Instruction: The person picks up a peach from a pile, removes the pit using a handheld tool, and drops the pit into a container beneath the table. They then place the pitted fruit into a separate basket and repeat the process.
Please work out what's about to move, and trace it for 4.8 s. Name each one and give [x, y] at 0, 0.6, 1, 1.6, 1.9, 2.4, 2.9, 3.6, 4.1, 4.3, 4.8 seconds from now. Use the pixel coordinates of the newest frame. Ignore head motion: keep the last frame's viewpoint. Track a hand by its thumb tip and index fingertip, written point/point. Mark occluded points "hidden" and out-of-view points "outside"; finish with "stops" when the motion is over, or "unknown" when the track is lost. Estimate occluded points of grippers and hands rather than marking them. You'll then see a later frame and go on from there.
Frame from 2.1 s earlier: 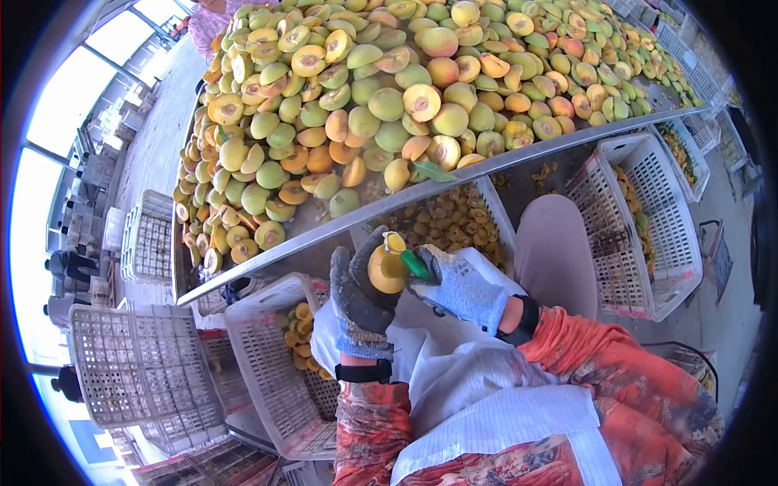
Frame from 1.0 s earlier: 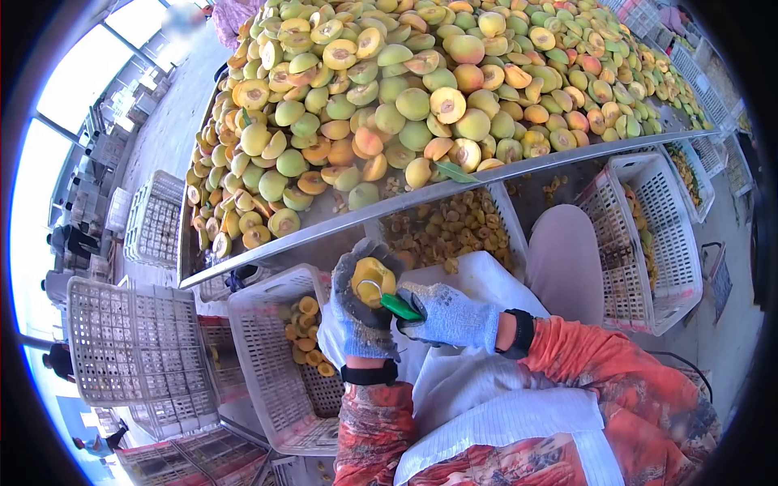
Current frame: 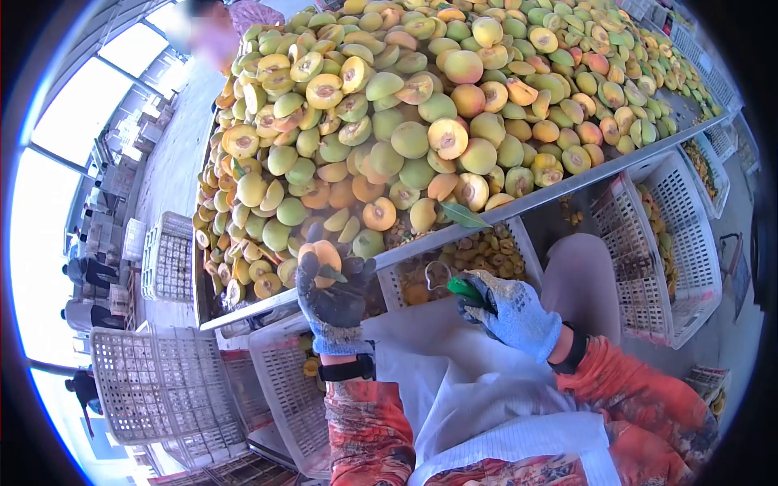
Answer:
green-handled pitting tool: [459, 287] [395, 385] [451, 365] [486, 283] [472, 288] [408, 359] [408, 385] [450, 359] [442, 362] [448, 313] [467, 290]
orange peach half: [320, 262] [374, 345] [368, 335] hidden hidden hidden hidden hidden hidden hidden hidden
orange peach half: [378, 214] [378, 214] [378, 214] [378, 214] [413, 210] [331, 463] hidden [503, 416] [479, 407] [409, 380] hidden
left hand: [308, 260]/[312, 236] [341, 359]/[348, 333] [331, 330]/[347, 309] [397, 219]/[371, 188] [394, 237]/[381, 213] [382, 330]/[374, 302] [376, 389]/[355, 357] [404, 317]/[405, 301] [386, 306]/[405, 297] [382, 321]/[374, 306] [367, 208]/[339, 175]
right hand: [467, 308]/[471, 278] [407, 409]/[417, 388] [447, 356]/[434, 380] [492, 298]/[497, 284] [478, 310]/[477, 276] [416, 380]/[433, 361] [418, 410]/[428, 385] [462, 380]/[462, 368] [451, 390]/[434, 385] [460, 341]/[435, 329] [471, 311]/[477, 289]

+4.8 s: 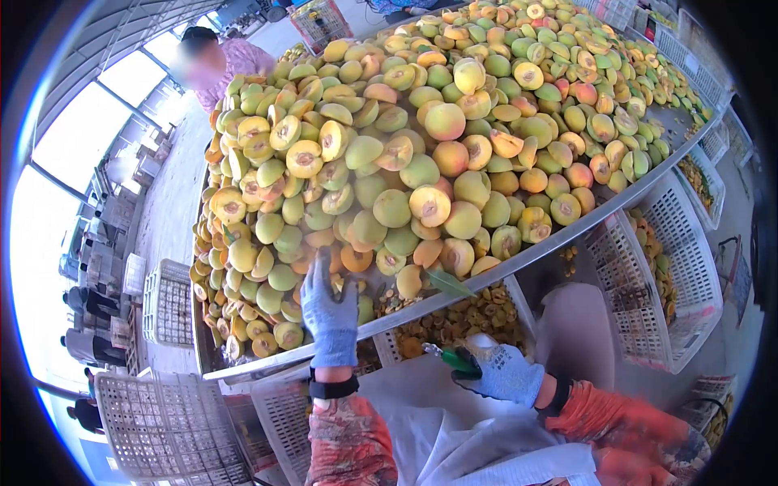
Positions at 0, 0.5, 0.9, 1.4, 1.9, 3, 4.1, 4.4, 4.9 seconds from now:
green-handled pitting tool: [452, 358] [462, 351] [396, 405] [405, 428] [413, 437] [433, 448] [467, 362] [420, 406] [395, 426]
yellow-orange peach half: hidden [338, 315] [367, 407] [374, 430] [385, 446] [401, 410] hidden hidden hidden
orange peach half: [356, 256] [356, 256] [356, 256] [356, 256] [356, 256] [356, 256] [346, 279] [323, 369] [373, 400]
left hand: [352, 282]/[323, 252] [324, 315]/[335, 294] [335, 397]/[370, 378] [377, 430]/[343, 414] [391, 446]/[364, 421] [367, 392]/[406, 375] [348, 291]/[328, 274] [299, 383]/[317, 349] [334, 420]/[345, 399]
right hand: [456, 378]/[463, 356] [465, 376]/[468, 346] [434, 409]/[407, 385] [434, 440]/[419, 415] [429, 458]/[422, 434] [445, 470]/[424, 464] [468, 383]/[474, 365] [430, 423]/[437, 402] [417, 441]/[410, 417]

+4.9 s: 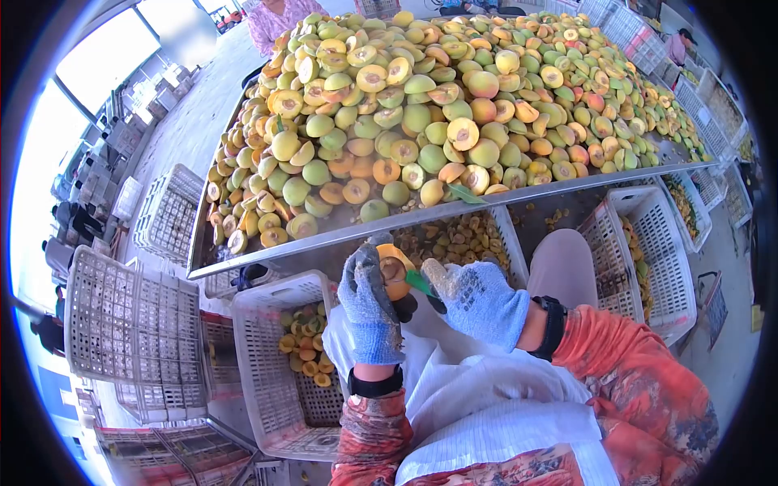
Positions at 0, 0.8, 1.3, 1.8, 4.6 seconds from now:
green-handled pitting tool: [417, 281] [350, 329] [309, 377] [343, 358] hidden
left hand: [366, 253]/[373, 249] [290, 346]/[275, 333] [257, 388]/[242, 381] [273, 378]/[271, 366] unknown
right hand: [435, 302]/[434, 271] [354, 348]/[343, 334] [316, 392]/[295, 370] [341, 381]/[328, 361] unknown

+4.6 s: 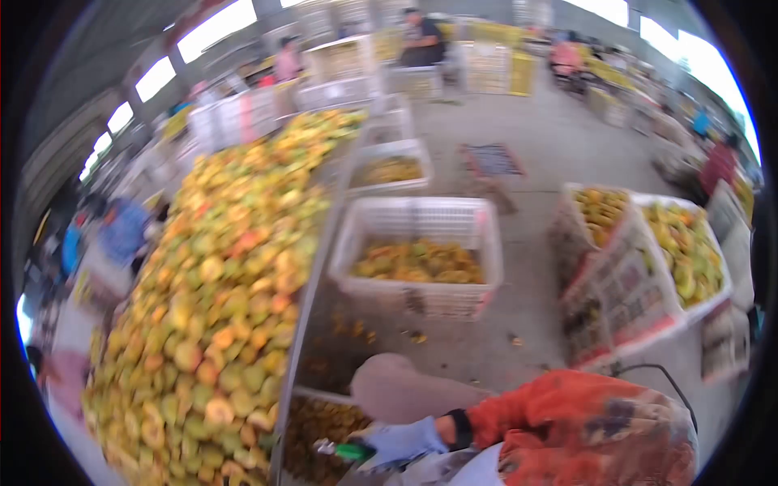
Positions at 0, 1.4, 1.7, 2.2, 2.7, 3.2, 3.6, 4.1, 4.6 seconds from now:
yellow peach half: hidden outside outside outside outside outside outside outside [268, 481]

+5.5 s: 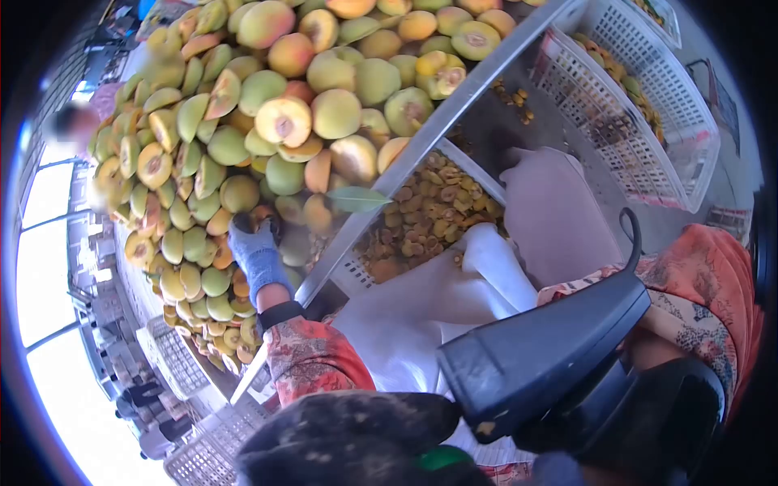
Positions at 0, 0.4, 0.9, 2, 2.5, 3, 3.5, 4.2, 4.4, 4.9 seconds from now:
green-handled pitting tool: [442, 459] [356, 342] [357, 361] [365, 440] [384, 327] [422, 291] [344, 363] [356, 408] [340, 445] [369, 375]
orange peach half: [264, 221] [271, 217] [287, 342] [336, 397] [301, 388] hidden hidden hidden hidden hidden
yellow-green peach half: [294, 247] [294, 247] [294, 247] [294, 247] [294, 247] [301, 242] [287, 355] [316, 400] [309, 409] [350, 316]
left hand: [267, 221]/[249, 216] [280, 222]/[256, 204] [257, 348]/[268, 323] [294, 396]/[309, 371] [273, 383]/[283, 368] [305, 252]/[288, 244] [239, 369]/[260, 323] [278, 418]/[280, 388] [280, 429]/[271, 396] [315, 324]/[318, 301]
right hand: [339, 470]/[313, 418] [392, 367]/[380, 321] [382, 378]/[372, 352] [385, 474]/[364, 444] [400, 374]/[393, 348] [429, 321]/[434, 287] [372, 377]/[358, 349] [374, 416]/[351, 399] [361, 478]/[351, 451] [386, 405]/[367, 378]

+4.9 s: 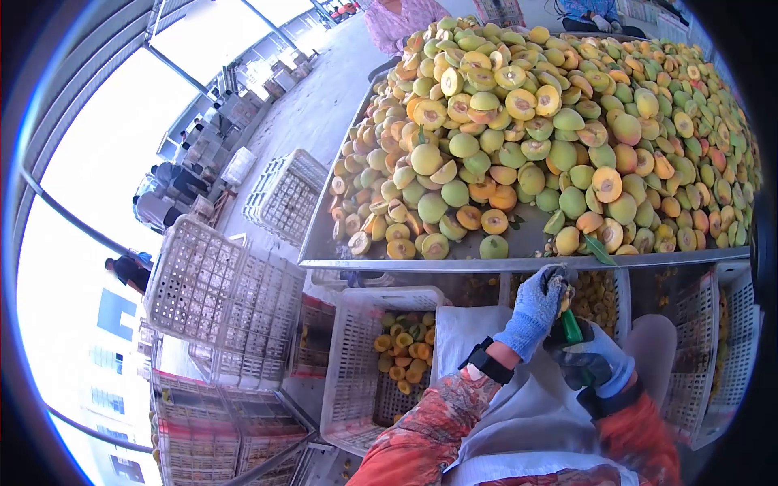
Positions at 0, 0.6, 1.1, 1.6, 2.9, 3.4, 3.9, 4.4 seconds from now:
green-handled pitting tool: [570, 326] [604, 294] [555, 313] [589, 303] [552, 328] [557, 314] [559, 314] [551, 319]
yellow-green peach half: [566, 295] [561, 268] [560, 288] hidden hidden hidden hidden hidden
green peach half: [494, 248] [494, 248] [494, 248] [494, 248] [534, 312] [551, 296] [547, 286] [551, 289]
left hand: [562, 278]/[565, 271] [556, 245]/[565, 238] [552, 264]/[561, 259] [478, 250]/[459, 242] [528, 289]/[542, 277] [549, 276]/[553, 264] [553, 265]/[556, 254] [549, 269]/[555, 258]
right hand: [561, 351]/[555, 331] [601, 309]/[610, 287] [570, 336]/[570, 304] [583, 321]/[598, 297] [548, 346]/[557, 327] [558, 335]/[569, 315] [559, 343]/[566, 314] [548, 347]/[552, 326]

